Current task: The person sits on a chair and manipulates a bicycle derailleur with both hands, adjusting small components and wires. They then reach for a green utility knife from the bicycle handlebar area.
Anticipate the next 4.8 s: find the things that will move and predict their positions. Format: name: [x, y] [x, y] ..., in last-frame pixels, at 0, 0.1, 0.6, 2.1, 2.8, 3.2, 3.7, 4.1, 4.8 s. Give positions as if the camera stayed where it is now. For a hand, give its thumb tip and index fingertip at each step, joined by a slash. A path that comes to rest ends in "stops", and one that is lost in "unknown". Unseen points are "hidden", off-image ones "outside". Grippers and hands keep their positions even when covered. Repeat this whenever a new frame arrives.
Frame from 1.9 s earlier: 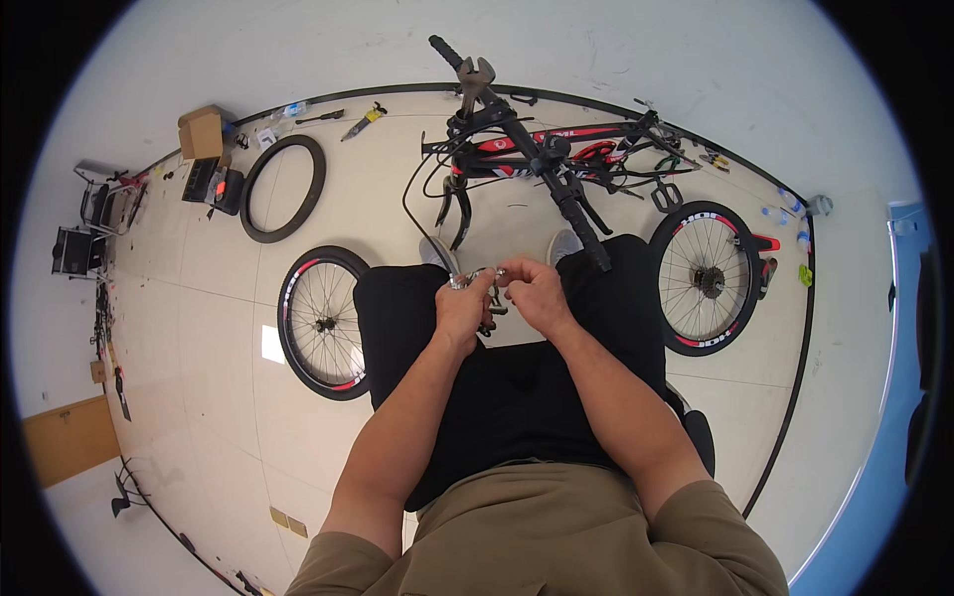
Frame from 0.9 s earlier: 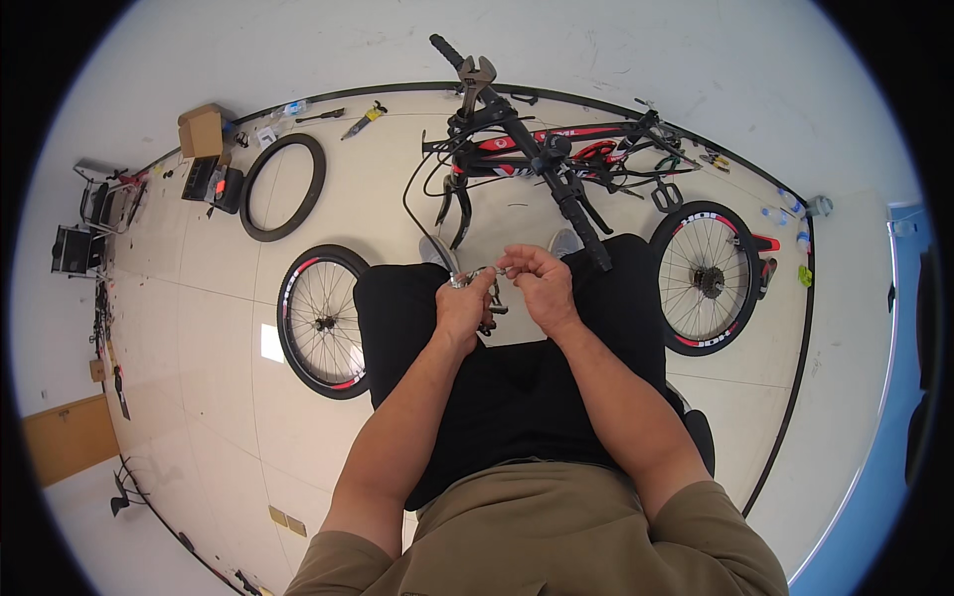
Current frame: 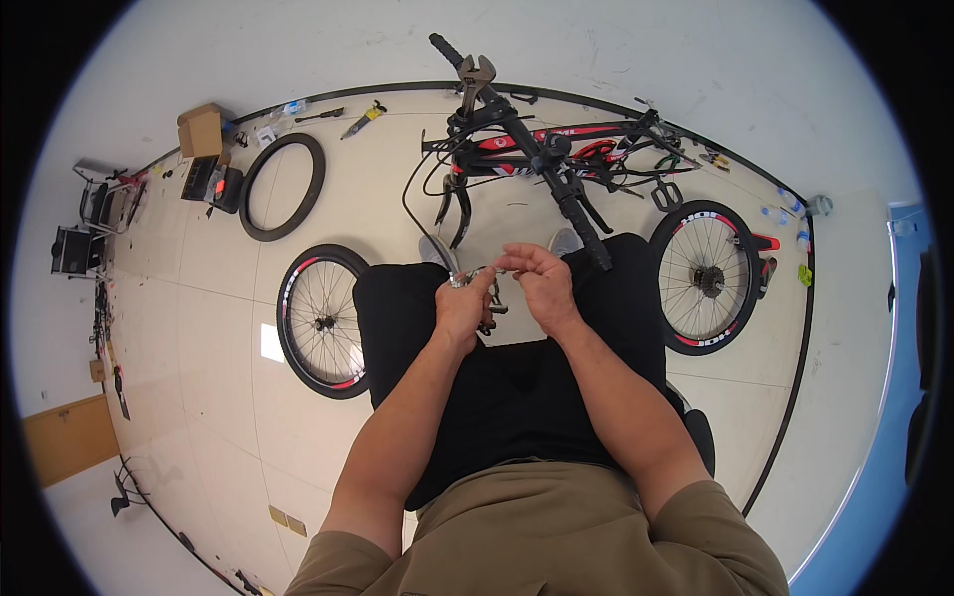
right hand: [525, 278]/[507, 250] [527, 279]/[510, 250] [527, 279]/[509, 249] [529, 284]/[512, 270] [506, 264]/[502, 268] [504, 266]/[501, 268] [508, 272]/[500, 260] [516, 280]/[503, 263] [521, 277]/[504, 267]

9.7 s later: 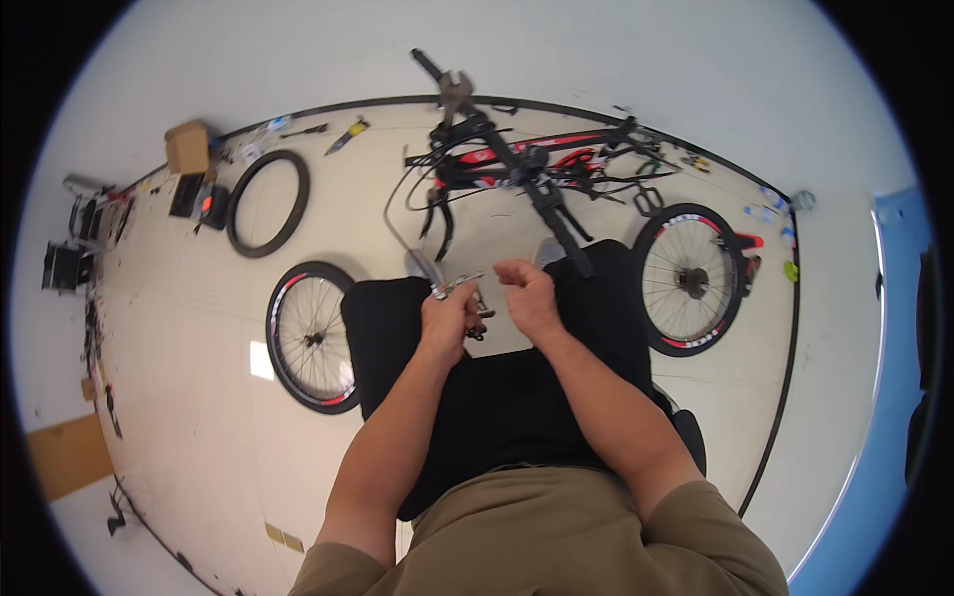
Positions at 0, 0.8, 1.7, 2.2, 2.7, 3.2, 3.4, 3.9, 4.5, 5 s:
silver metal bicycle derailleur/caliper assembly with cable: [462, 291] [469, 304] [486, 279] [471, 301] stops
left hand: [472, 283]/[471, 296] [457, 281]/[459, 288] [459, 270]/[488, 271] [466, 291]/[474, 290] [478, 294]/[480, 289] [478, 287]/[477, 292] [478, 288]/[476, 294] stops
right hand: [509, 289]/[494, 270] [621, 453]/[628, 429] [636, 498]/[623, 508] [541, 370]/[543, 357] [500, 273]/[495, 285] [505, 295]/[490, 287] [509, 300]/[495, 289] [496, 286]/[489, 276] stops

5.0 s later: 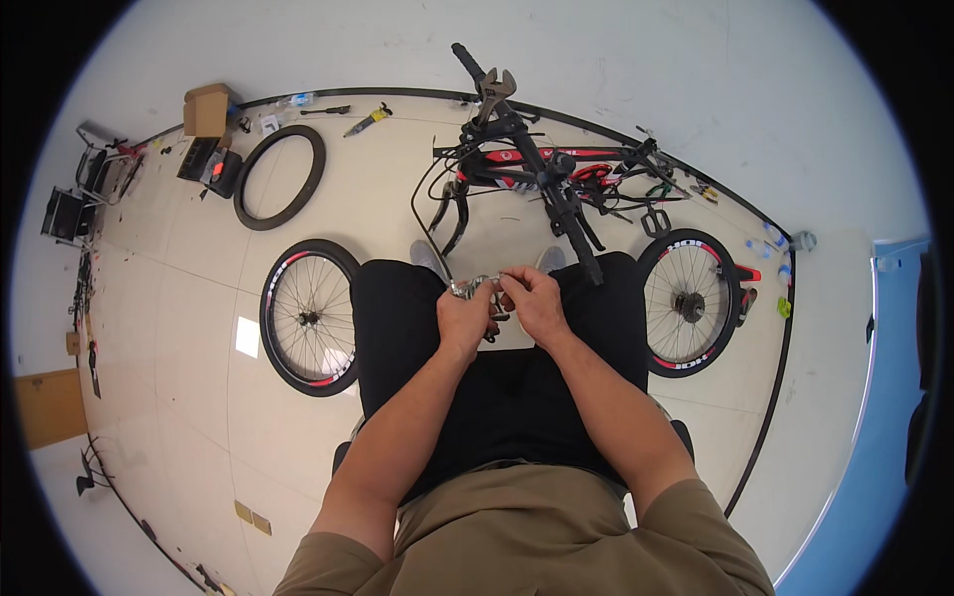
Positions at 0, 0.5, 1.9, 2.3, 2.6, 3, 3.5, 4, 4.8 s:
left hand: [489, 283]/[491, 294] [490, 283]/[490, 294] [492, 281]/[492, 294] [490, 282]/[490, 296] [492, 282]/[492, 293] [496, 281]/[492, 294] [494, 282]/[492, 295] [488, 276]/[483, 286] [488, 274]/[477, 278]

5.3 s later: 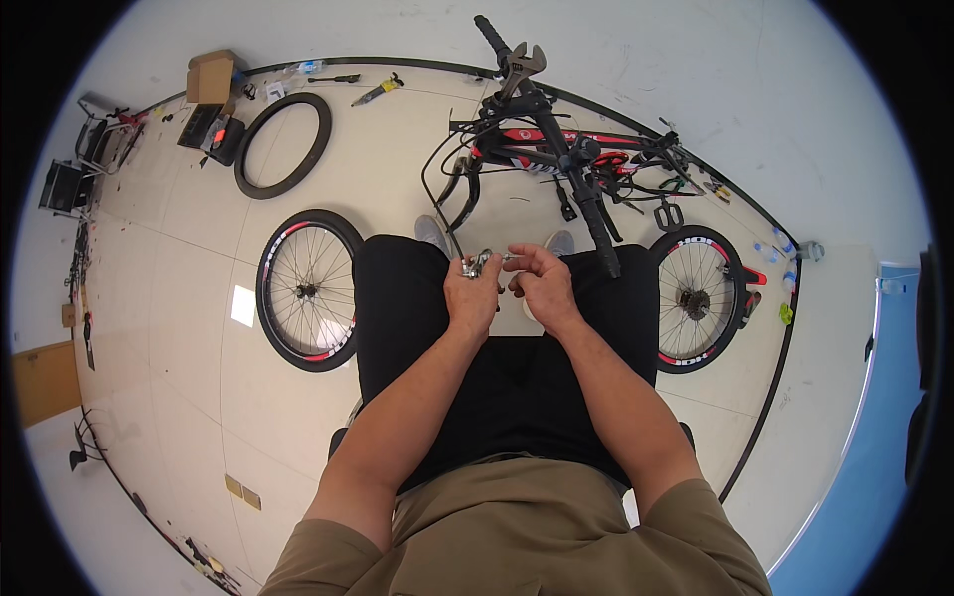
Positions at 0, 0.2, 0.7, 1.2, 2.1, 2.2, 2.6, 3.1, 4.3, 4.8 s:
right hand: [522, 276]/[509, 263] [525, 279]/[510, 269] [524, 277]/[510, 256] [527, 281]/[508, 252] [529, 273]/[514, 253] [531, 268]/[518, 252] [516, 257]/[511, 266] [532, 252]/[523, 242] [537, 249]/[527, 250] [515, 260]/[512, 265]

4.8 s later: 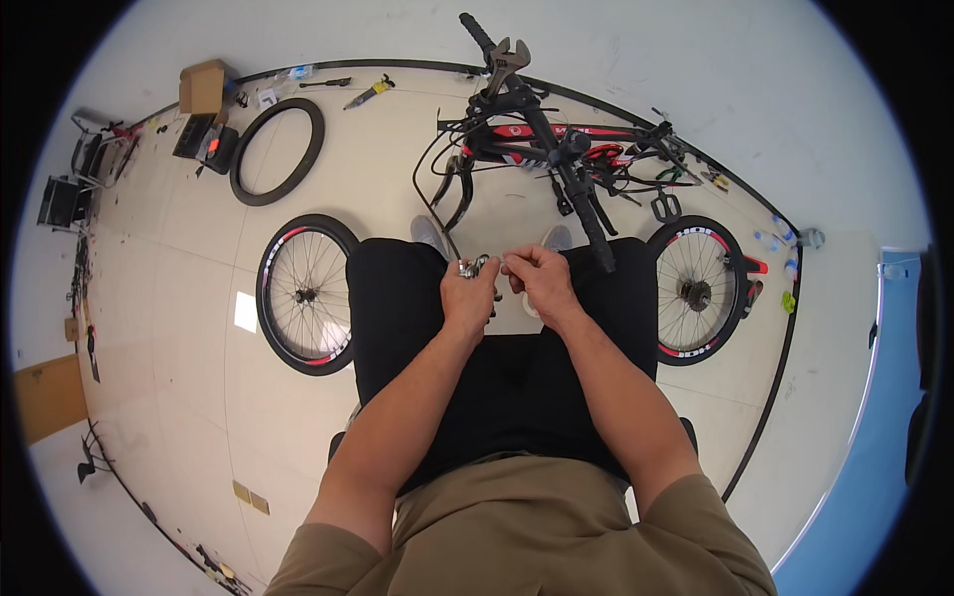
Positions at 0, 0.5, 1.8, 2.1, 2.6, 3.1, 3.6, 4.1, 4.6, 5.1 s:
right hand: [509, 258]/[506, 263] [511, 258]/[506, 251] [523, 270]/[508, 255] [529, 269]/[513, 255] [528, 269]/[512, 252] [525, 272]/[509, 256] [523, 271]/[507, 256] [511, 255]/[512, 275] [521, 254]/[517, 258] [532, 267]/[522, 255]

